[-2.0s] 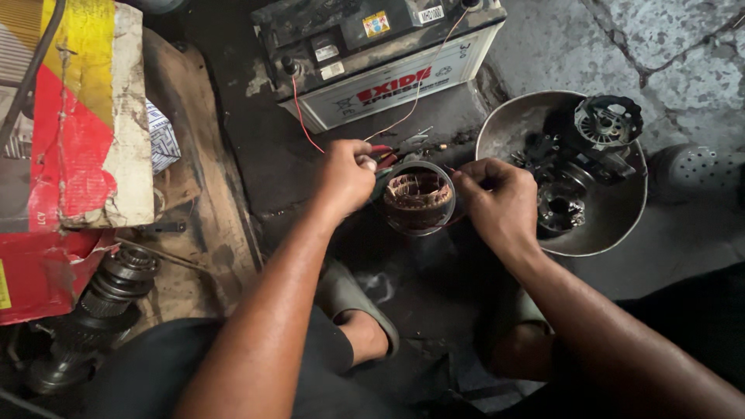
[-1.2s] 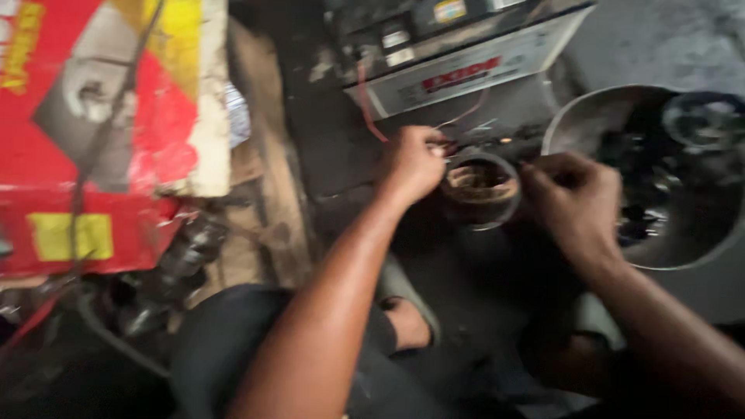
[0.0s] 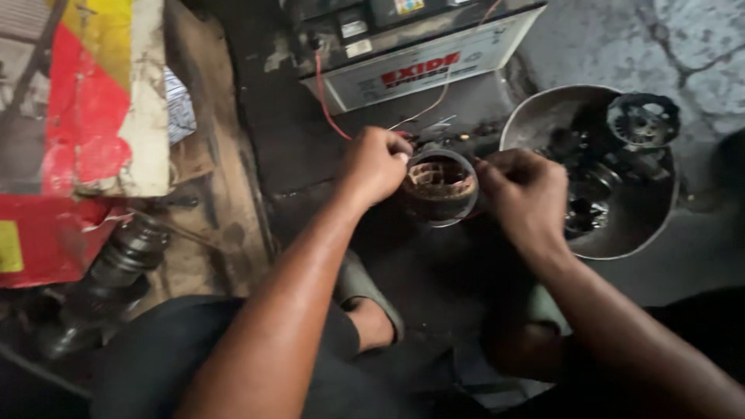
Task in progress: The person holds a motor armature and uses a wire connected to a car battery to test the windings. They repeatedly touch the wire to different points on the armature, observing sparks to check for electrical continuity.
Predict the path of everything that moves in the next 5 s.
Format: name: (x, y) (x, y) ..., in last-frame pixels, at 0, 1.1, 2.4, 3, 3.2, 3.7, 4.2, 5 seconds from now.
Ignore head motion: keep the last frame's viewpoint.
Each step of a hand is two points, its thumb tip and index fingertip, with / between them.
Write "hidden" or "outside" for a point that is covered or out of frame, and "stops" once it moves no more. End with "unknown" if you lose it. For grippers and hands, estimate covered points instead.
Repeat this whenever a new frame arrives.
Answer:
left hand: (407, 155)/(409, 149) (429, 168)/(425, 167) stops
right hand: (483, 169)/(485, 173) (476, 167)/(475, 169) (473, 188)/(472, 177) (467, 177)/(471, 172) (464, 181)/(467, 174) (470, 174)/(475, 171) stops

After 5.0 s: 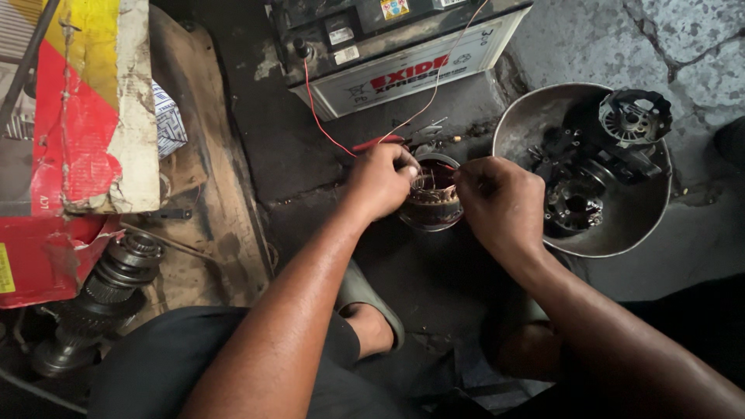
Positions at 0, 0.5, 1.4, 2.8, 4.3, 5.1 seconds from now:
thin whitish wire: (435, 91) (439, 88) (439, 79) (450, 65) stops
left hand: (418, 169)/(414, 167) (427, 167)/(427, 164) (416, 162)/(429, 160) (423, 166)/(431, 160) (442, 153)/(450, 144) (442, 156)/(446, 151)
right hand: (461, 176)/(464, 170) (463, 186)/(465, 185) (423, 220)/(417, 211) (414, 187)/(406, 191) (431, 214)/(428, 218) (415, 214)/(412, 219)

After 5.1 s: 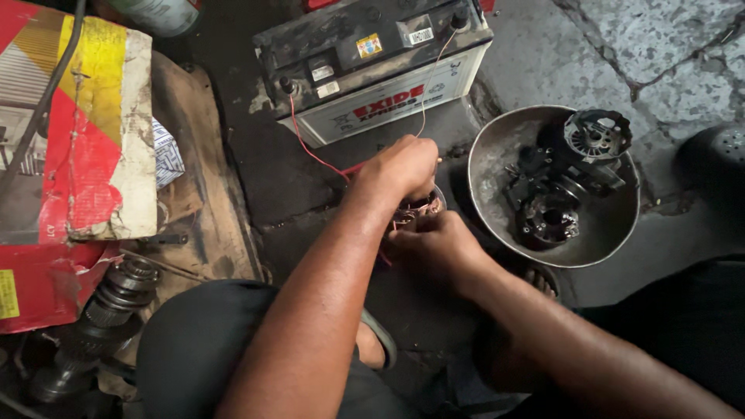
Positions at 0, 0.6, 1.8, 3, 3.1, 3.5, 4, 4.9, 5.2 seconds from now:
left hand: (419, 178)/(423, 173) (414, 178)/(426, 172) (383, 179)/(391, 168) (396, 182)/(407, 179) (396, 181)/(406, 178) (398, 181)/(405, 176) (400, 182)/(406, 177) (399, 187)/(407, 182) (393, 183)/(405, 181)
right hand: (396, 232)/(394, 237) (409, 212)/(407, 221) (408, 209)/(407, 217) (398, 214)/(397, 220) (396, 212)/(395, 221) (400, 212)/(399, 219) (427, 215)/(421, 219) (437, 206)/(434, 211) (432, 209)/(427, 214)

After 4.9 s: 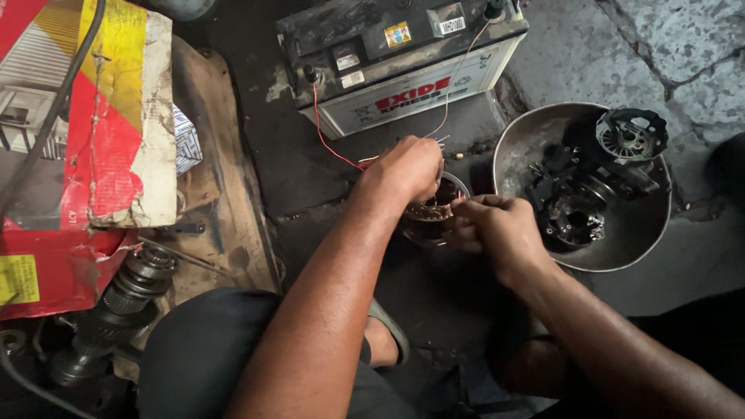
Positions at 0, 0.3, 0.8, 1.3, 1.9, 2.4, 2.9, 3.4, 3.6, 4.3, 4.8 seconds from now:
thin whitish wire: (447, 102) (446, 101) (450, 96) (449, 98) (450, 95) (451, 96) (450, 97) (451, 94) (450, 88) (448, 108) (446, 110)
left hand: (422, 182)/(430, 178) (416, 178)/(428, 177) (445, 164)/(452, 161) (444, 171)/(451, 165) (451, 174)/(453, 165) (455, 174)/(457, 162) (451, 175)/(455, 164) (450, 172)/(452, 162) (435, 153)/(438, 152) (410, 177)/(404, 176) (402, 195)/(394, 191)
right hand: (462, 203)/(458, 209) (456, 207)/(451, 211) (435, 223)/(432, 228) (432, 223)/(429, 227) (438, 212)/(436, 219) (429, 218)/(427, 222) (427, 204)/(421, 214) (404, 241)/(401, 231) (410, 264)/(408, 258) (480, 333)/(470, 328) (488, 341)/(473, 330)

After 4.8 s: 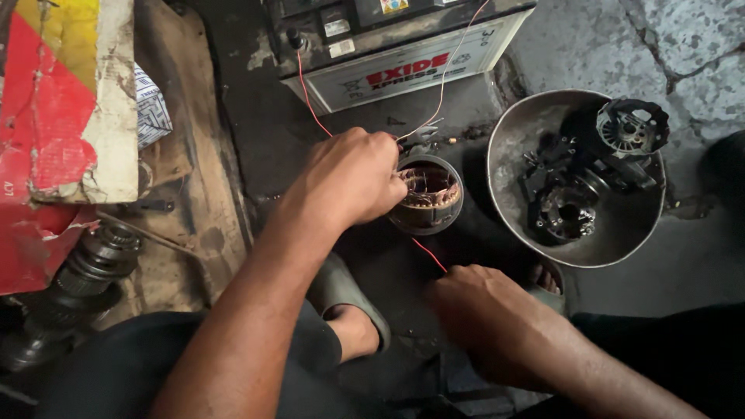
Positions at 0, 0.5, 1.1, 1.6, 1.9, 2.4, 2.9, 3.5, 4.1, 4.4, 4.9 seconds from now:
left hand: (389, 179)/(381, 174) (390, 181)/(381, 176) (388, 179)/(381, 176) (389, 178)/(383, 176) (380, 195)/(395, 162) (379, 202)/(416, 179) (382, 195)/(414, 165) (389, 178)/(387, 173) (407, 181)/(405, 176) stops
right hand: (471, 334)/(456, 322) (456, 318)/(458, 320) (437, 317)/(454, 320) (447, 314)/(457, 322) (442, 315)/(456, 322) (444, 316)/(458, 323) (434, 318)/(454, 322) (446, 314)/(450, 314) (436, 288)/(440, 284) (449, 241)/(452, 227) (453, 224)/(458, 216)

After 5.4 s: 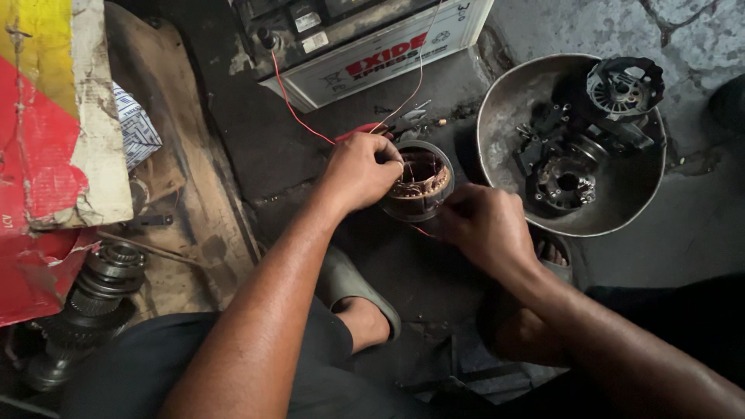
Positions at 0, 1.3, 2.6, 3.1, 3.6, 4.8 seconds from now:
left hand: (398, 164)/(398, 161) (397, 165)/(397, 162) (386, 150)/(388, 144) (395, 158)/(405, 154) (408, 162)/(406, 158) (409, 163)/(408, 160)

